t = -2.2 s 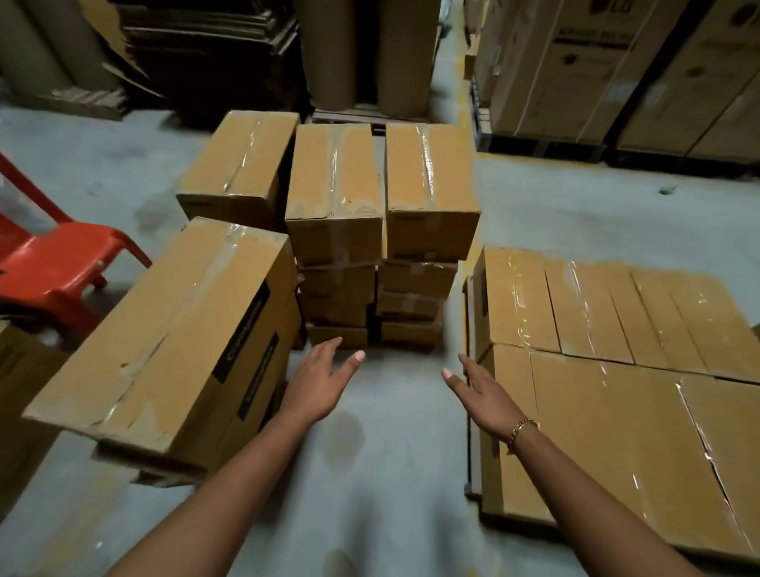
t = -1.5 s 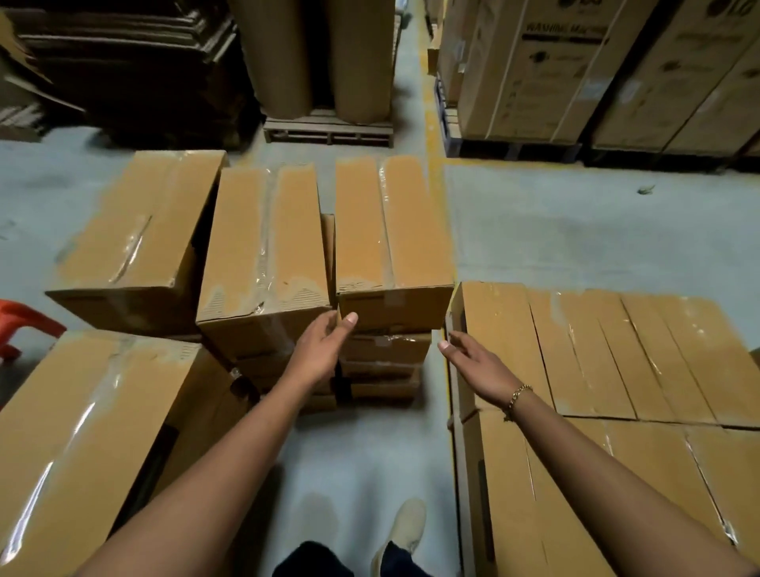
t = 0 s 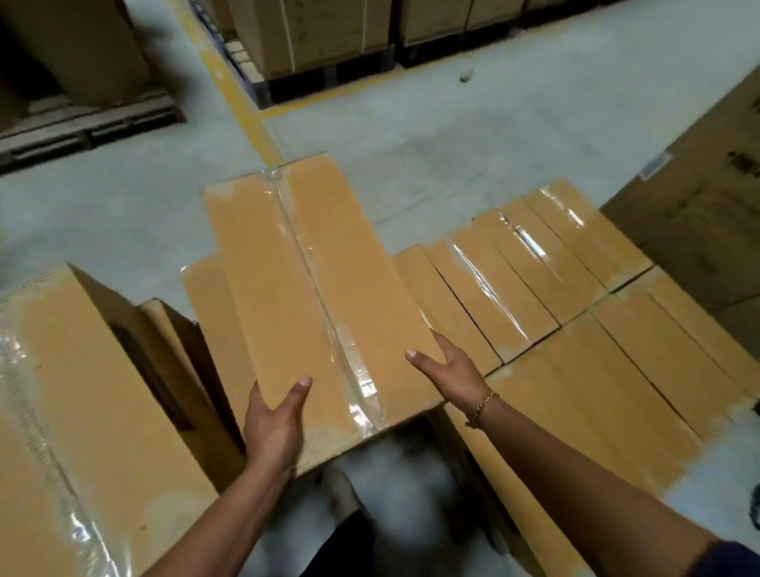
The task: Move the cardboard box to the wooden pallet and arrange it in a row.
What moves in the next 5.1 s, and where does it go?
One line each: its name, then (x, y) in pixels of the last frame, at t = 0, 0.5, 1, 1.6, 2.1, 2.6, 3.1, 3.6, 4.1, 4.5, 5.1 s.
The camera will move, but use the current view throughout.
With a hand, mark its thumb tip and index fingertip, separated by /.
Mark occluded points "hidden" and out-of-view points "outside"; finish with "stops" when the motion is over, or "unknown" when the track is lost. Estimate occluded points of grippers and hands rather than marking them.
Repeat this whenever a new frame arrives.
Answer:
taped brown cardboard box: (321, 303) (620, 418) outside outside outside outside outside (736, 238) (667, 220) (644, 209) (637, 206)
left hand: (304, 380)/(272, 374) (611, 487)/(546, 444) outside/(750, 517) outside outside outside outside outside/(722, 273) (686, 245)/(649, 251) (665, 234)/(624, 240) (650, 230)/(624, 234)
right hand: (407, 350)/(427, 327) outside/(732, 489) outside outside outside outside outside outside (725, 230)/(705, 231) (696, 219)/(680, 219) (689, 213)/(669, 214)

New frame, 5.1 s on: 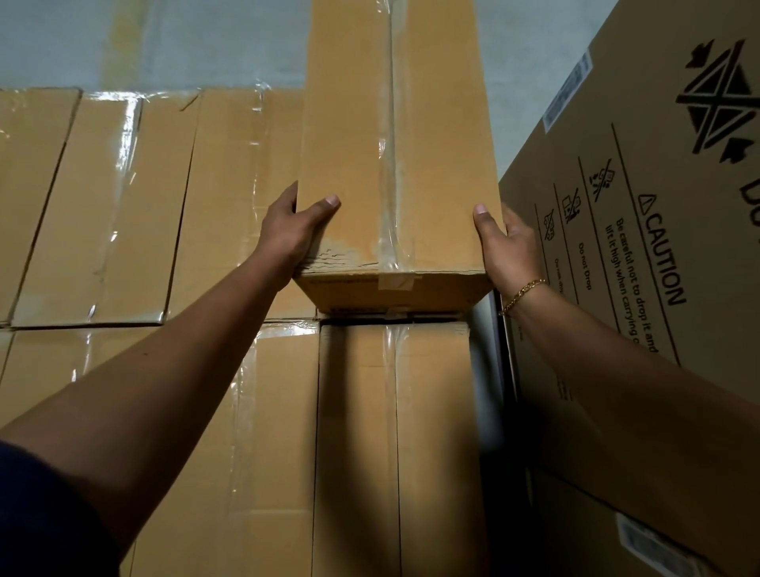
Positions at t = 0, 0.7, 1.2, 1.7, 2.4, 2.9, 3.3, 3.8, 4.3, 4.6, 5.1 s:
left hand: (337, 195)/(315, 190) (336, 216)/(294, 209) (337, 222)/(294, 214) (335, 226)/(303, 216) (336, 220)/(295, 211) (332, 231)/(289, 214) (305, 247)/(262, 224) outside unknown
right hand: (477, 199)/(486, 201) (474, 203)/(479, 212) (473, 210)/(477, 219) (471, 213)/(470, 219) (473, 206)/(476, 221) (469, 220)/(480, 230) (469, 220)/(516, 204) (42, 511)/(321, 319) unknown

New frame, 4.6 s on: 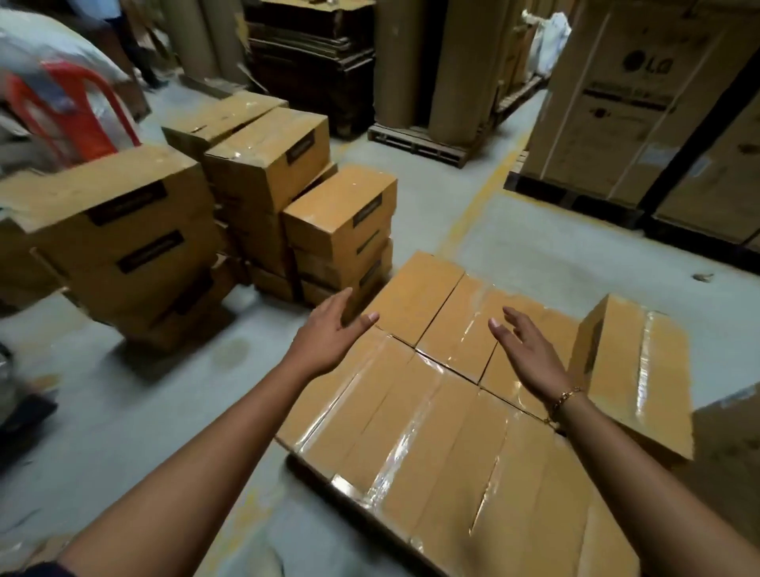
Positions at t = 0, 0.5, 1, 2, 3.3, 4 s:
taped brown cardboard box: (342, 211) (342, 211) (342, 211) (342, 211) (370, 200) (389, 262)
left hand: (374, 312)/(351, 285) (163, 256)/(165, 249) (211, 198)/(214, 202) (311, 178)/(305, 183) (336, 174)/(337, 177) (356, 223)/(360, 234)
right hand: (492, 318)/(503, 303) (303, 262)/(321, 259) (301, 214)/(313, 220) (336, 192)/(342, 204) (369, 190)/(384, 211) (387, 258)/(401, 278)

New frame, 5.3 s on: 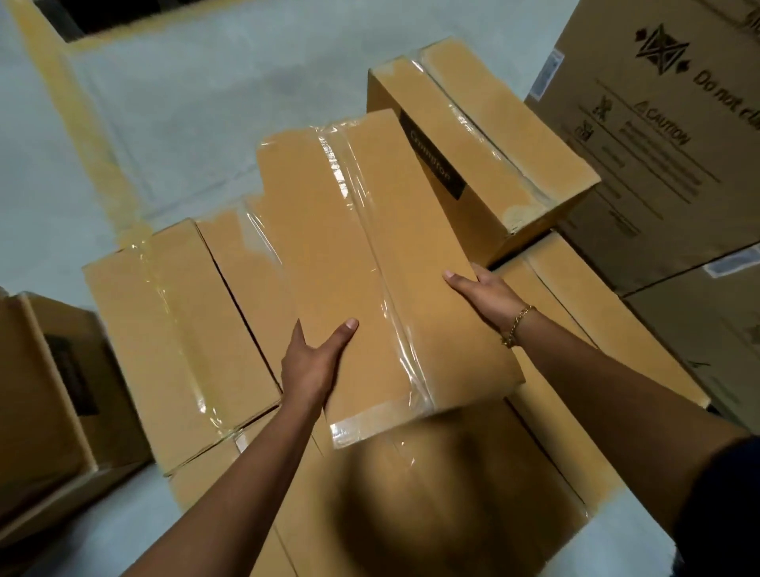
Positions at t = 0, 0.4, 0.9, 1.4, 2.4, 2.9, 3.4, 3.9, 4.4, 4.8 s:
taped brown cardboard box: (378, 274) (376, 258) (371, 257) (373, 256) (402, 222) (394, 211) (382, 196) (376, 191) stops
left hand: (353, 318)/(318, 318) (362, 288)/(323, 295) (361, 303)/(323, 305) (372, 311)/(324, 317) (428, 279)/(374, 280) (421, 265)/(368, 268) (407, 246)/(353, 252) (403, 239)/(347, 247) stops
right hand: (447, 271)/(458, 264) (432, 244)/(444, 244) (443, 264)/(454, 260) (463, 320)/(470, 324) (502, 278)/(504, 285) (493, 260)/(493, 272) (478, 239)/(481, 255) (473, 235)/(478, 252) stops

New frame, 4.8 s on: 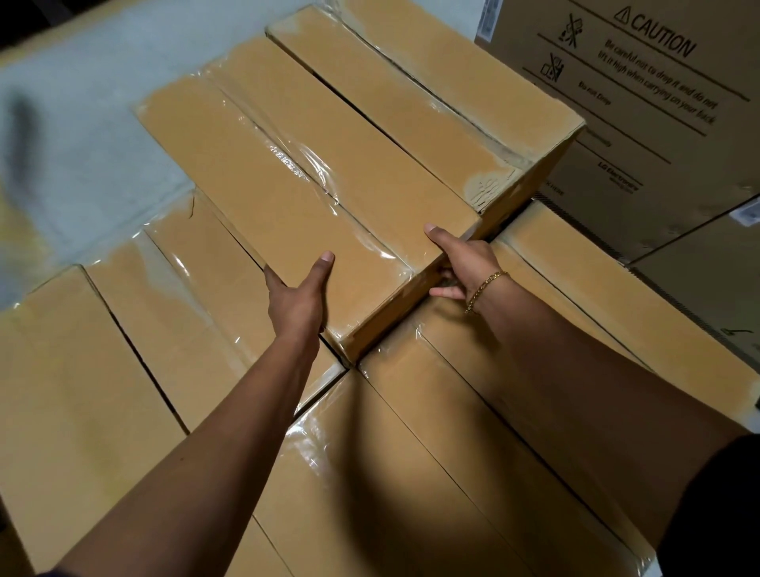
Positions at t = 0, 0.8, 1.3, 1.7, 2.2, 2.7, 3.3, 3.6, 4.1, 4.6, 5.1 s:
taped brown cardboard box: outside outside outside outside outside outside outside outside outside outside (64, 395)
left hand: (329, 249)/(263, 266) (310, 258)/(237, 262) (158, 408)/(126, 309) unknown
right hand: (423, 225)/(436, 248) (436, 232)/(495, 232) (286, 359)/(372, 286) unknown

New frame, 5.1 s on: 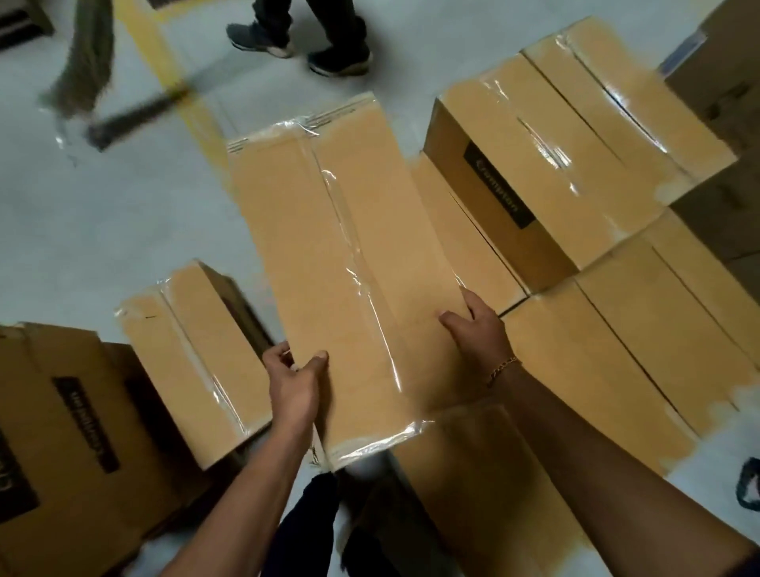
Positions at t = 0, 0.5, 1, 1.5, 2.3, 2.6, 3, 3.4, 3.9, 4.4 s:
taped brown cardboard box: (353, 280) (433, 262) (457, 253) (455, 254) (457, 234) (455, 224) (451, 216) (454, 215) (456, 216) (461, 219)
left hand: (322, 353)/(294, 347) (415, 306)/(384, 299) (452, 304)/(419, 295) (472, 307)/(420, 303) (481, 285)/(443, 284) (472, 278)/(444, 277) (470, 266)/(436, 266) (467, 265)/(438, 268) (469, 263)/(422, 263) (446, 258)/(400, 244)
right hand: (436, 311)/(449, 291) (505, 271)/(514, 258) (532, 262)/(527, 250) (556, 282)/(571, 268) (549, 299)/(549, 303) (545, 287)/(545, 293) (539, 278)/(539, 287) (538, 275)/(539, 287) (539, 273)/(539, 287) (547, 270)/(595, 268)

